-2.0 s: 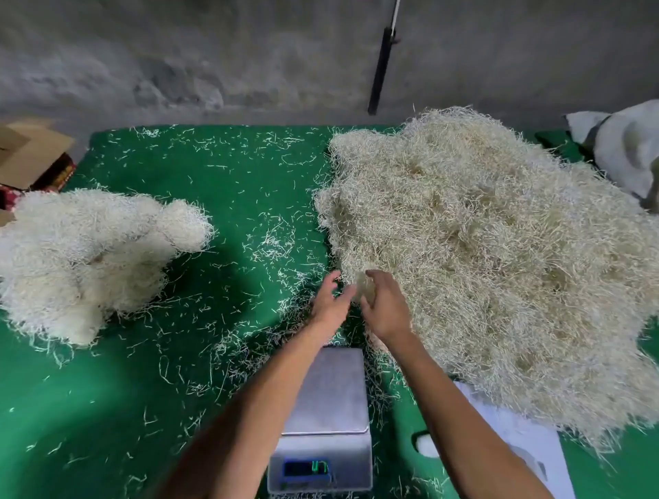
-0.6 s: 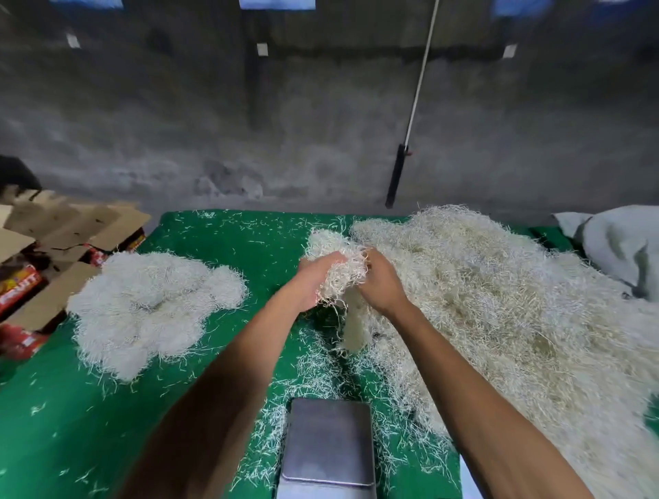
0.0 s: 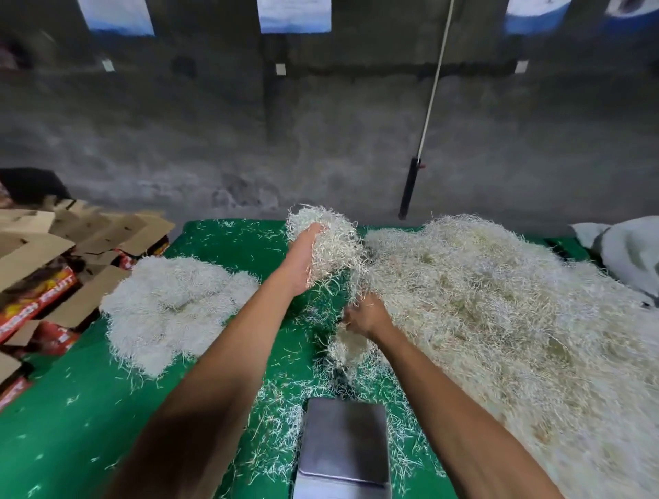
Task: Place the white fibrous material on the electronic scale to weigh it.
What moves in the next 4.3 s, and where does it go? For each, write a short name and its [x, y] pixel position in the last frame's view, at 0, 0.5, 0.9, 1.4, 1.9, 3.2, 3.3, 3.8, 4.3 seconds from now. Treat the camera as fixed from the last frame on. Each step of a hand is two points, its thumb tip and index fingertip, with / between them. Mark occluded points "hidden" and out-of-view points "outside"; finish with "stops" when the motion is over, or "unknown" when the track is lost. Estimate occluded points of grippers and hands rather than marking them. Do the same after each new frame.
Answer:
clump of white shredded fibers: [325, 245] [314, 311] [339, 364] [350, 421] [359, 422] [359, 422] [357, 419] [332, 401] [321, 395]
left hand: [325, 225]/[313, 233] [295, 303]/[324, 306] [323, 330]/[324, 337] [306, 420]/[303, 408] [299, 425]/[298, 420] [336, 411]/[317, 395] [352, 401]/[327, 388] [332, 400]/[322, 389] [311, 394]/[318, 383]
right hand: [344, 312]/[352, 316] [339, 280]/[330, 286] [338, 369]/[366, 348] [372, 405]/[376, 408] [415, 403]/[409, 415] [398, 413]/[400, 412] [389, 411]/[392, 414] [366, 393]/[366, 392] [383, 387]/[382, 388]

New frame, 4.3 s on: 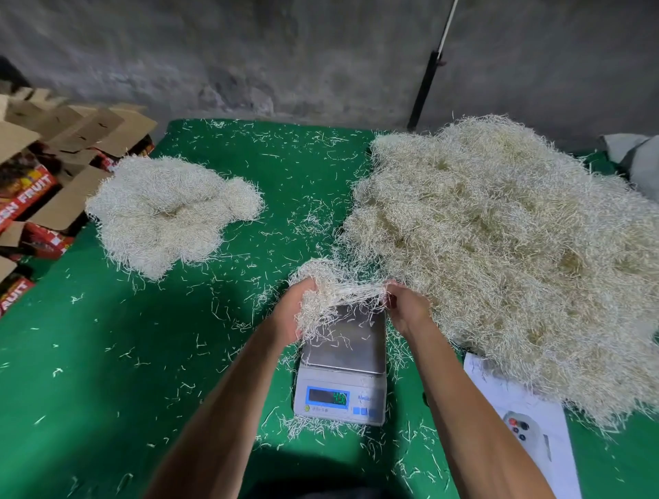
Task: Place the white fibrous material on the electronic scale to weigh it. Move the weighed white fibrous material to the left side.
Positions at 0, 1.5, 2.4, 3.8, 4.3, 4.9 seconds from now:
clump of white shredded fibers: [323, 298] [344, 324] [344, 324] [248, 275] [253, 265] [76, 307]
left hand: [314, 297]/[321, 287] [317, 312]/[302, 301] [306, 299]/[300, 299] [224, 273]/[230, 274] [185, 294]/[240, 304] [265, 275]/[287, 284]
right hand: [386, 293]/[384, 294] [401, 304]/[400, 318] [388, 310]/[400, 306] [222, 269]/[218, 262] [222, 257]/[240, 274] [287, 264]/[292, 265]

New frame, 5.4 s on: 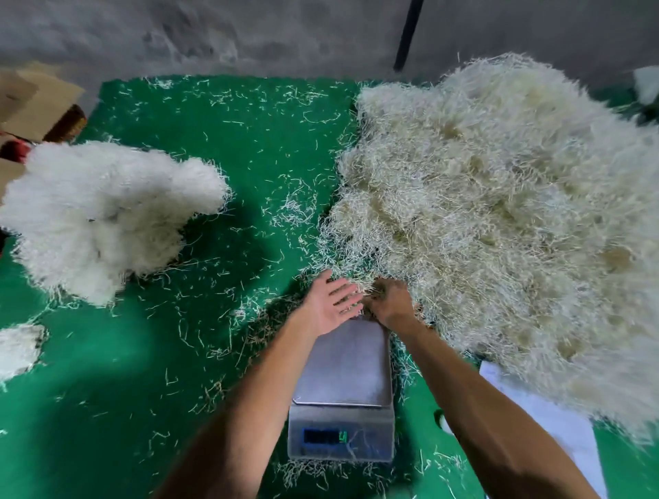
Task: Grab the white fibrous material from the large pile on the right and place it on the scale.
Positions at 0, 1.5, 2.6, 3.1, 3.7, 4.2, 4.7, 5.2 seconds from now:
clump of white shredded fibers: hidden [305, 246] [300, 240] [289, 233] [284, 230] [369, 246] [338, 326] [346, 338]
left hand: [333, 271]/[349, 285] [275, 241]/[276, 239] [271, 247]/[275, 256] [296, 207]/[270, 214] [280, 224]/[281, 220] [277, 282]/[279, 271] [304, 365]/[277, 341] [259, 451]/[237, 420]
right hand: [364, 303]/[375, 290] [322, 225]/[326, 204] [334, 271]/[324, 238] [332, 219]/[330, 217] [401, 236]/[409, 205] [406, 294]/[427, 260] [387, 345]/[409, 324] [401, 459]/[410, 417]

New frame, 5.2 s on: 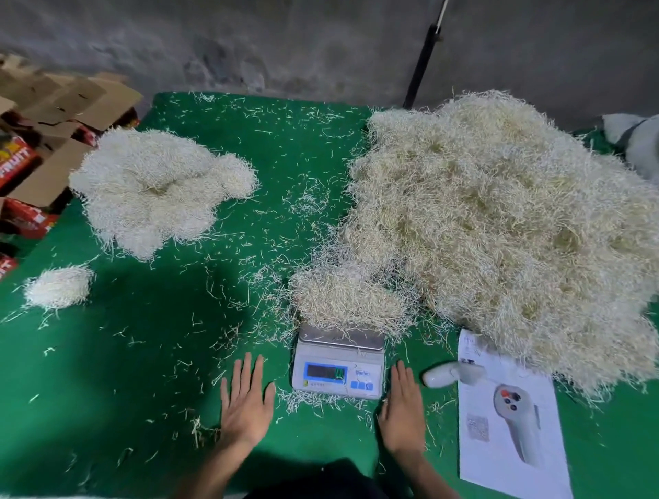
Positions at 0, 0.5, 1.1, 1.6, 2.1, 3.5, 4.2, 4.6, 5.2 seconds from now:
clump of white shredded fibers: [348, 298] [348, 298] [348, 298] [349, 292] [361, 275] [354, 280] [341, 306] stops
left hand: [268, 380]/[251, 354] [268, 381]/[252, 354] [271, 380]/[256, 356] [363, 317]/[355, 262] [363, 269]/[352, 240] [342, 295]/[334, 265] [274, 383]/[255, 356] [273, 387]/[258, 360] [286, 301]/[288, 306]
right hand: [388, 401]/[398, 366] [390, 396]/[397, 368] [390, 398]/[394, 371] [368, 306]/[385, 281] [388, 253]/[395, 262] [359, 296]/[379, 269] [389, 412]/[388, 378] [388, 410]/[388, 380] [391, 309]/[398, 299]

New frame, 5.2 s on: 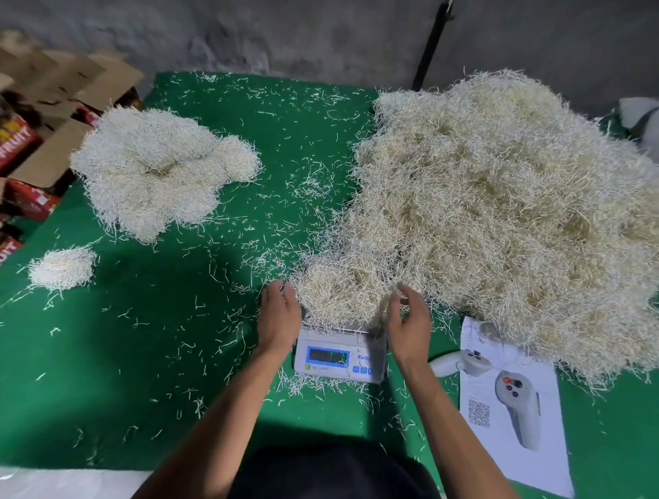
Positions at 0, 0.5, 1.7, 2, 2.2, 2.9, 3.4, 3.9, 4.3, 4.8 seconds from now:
clump of white shredded fibers: [342, 291] [347, 282] [355, 287] [355, 283] [355, 283] [355, 283] [355, 283] [355, 283] [342, 298] [336, 285]
digital scale with steel tray: [342, 328] [342, 328] [342, 328] [342, 328] [342, 328] [342, 328] [342, 329] [331, 349] stops
left hand: [289, 285]/[291, 291] [350, 271]/[322, 252] [347, 277]/[319, 268] [297, 276]/[295, 290] [272, 343]/[268, 318] [278, 357]/[265, 327] [285, 357]/[295, 327] [268, 365]/[284, 342] [349, 282]/[329, 266] [346, 267]/[317, 248]
right hand: [395, 295]/[401, 285] [369, 257]/[367, 274] [360, 283]/[367, 279] [409, 284]/[402, 294] [396, 356]/[402, 335] [393, 359]/[400, 337] [393, 331]/[386, 321] [387, 346]/[378, 333] [363, 298]/[361, 301] [358, 243]/[359, 268]

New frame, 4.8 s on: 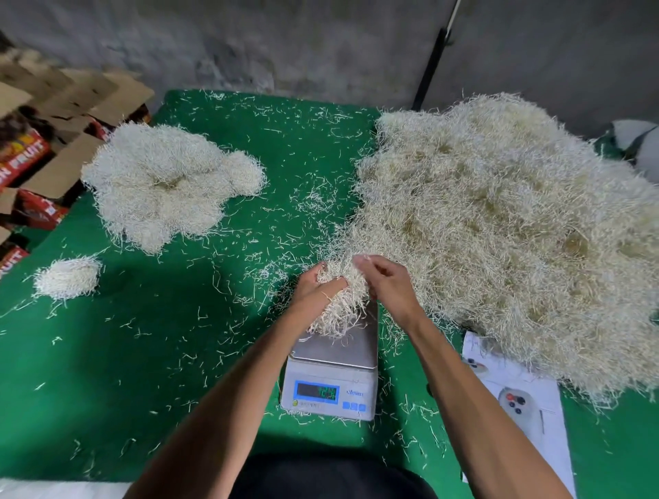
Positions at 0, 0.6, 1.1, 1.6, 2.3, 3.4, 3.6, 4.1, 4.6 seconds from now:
clump of white shredded fibers: [341, 296] [315, 301] [336, 285] [294, 293] [337, 315] [336, 324] stops
left hand: [349, 279]/[320, 261] [313, 283]/[292, 285] [317, 269]/[327, 278] [275, 286]/[291, 290] [331, 297]/[317, 285] [265, 374]/[262, 345] [265, 380]/[265, 350] [267, 381]/[267, 353] [273, 318]/[264, 305]
right hand: [361, 256]/[362, 281] [453, 242]/[447, 241] [370, 259]/[355, 269] [413, 231]/[406, 246] [389, 245]/[393, 260] [388, 383]/[388, 359] [388, 387]/[386, 361] [389, 383]/[386, 361] [398, 331]/[396, 327]

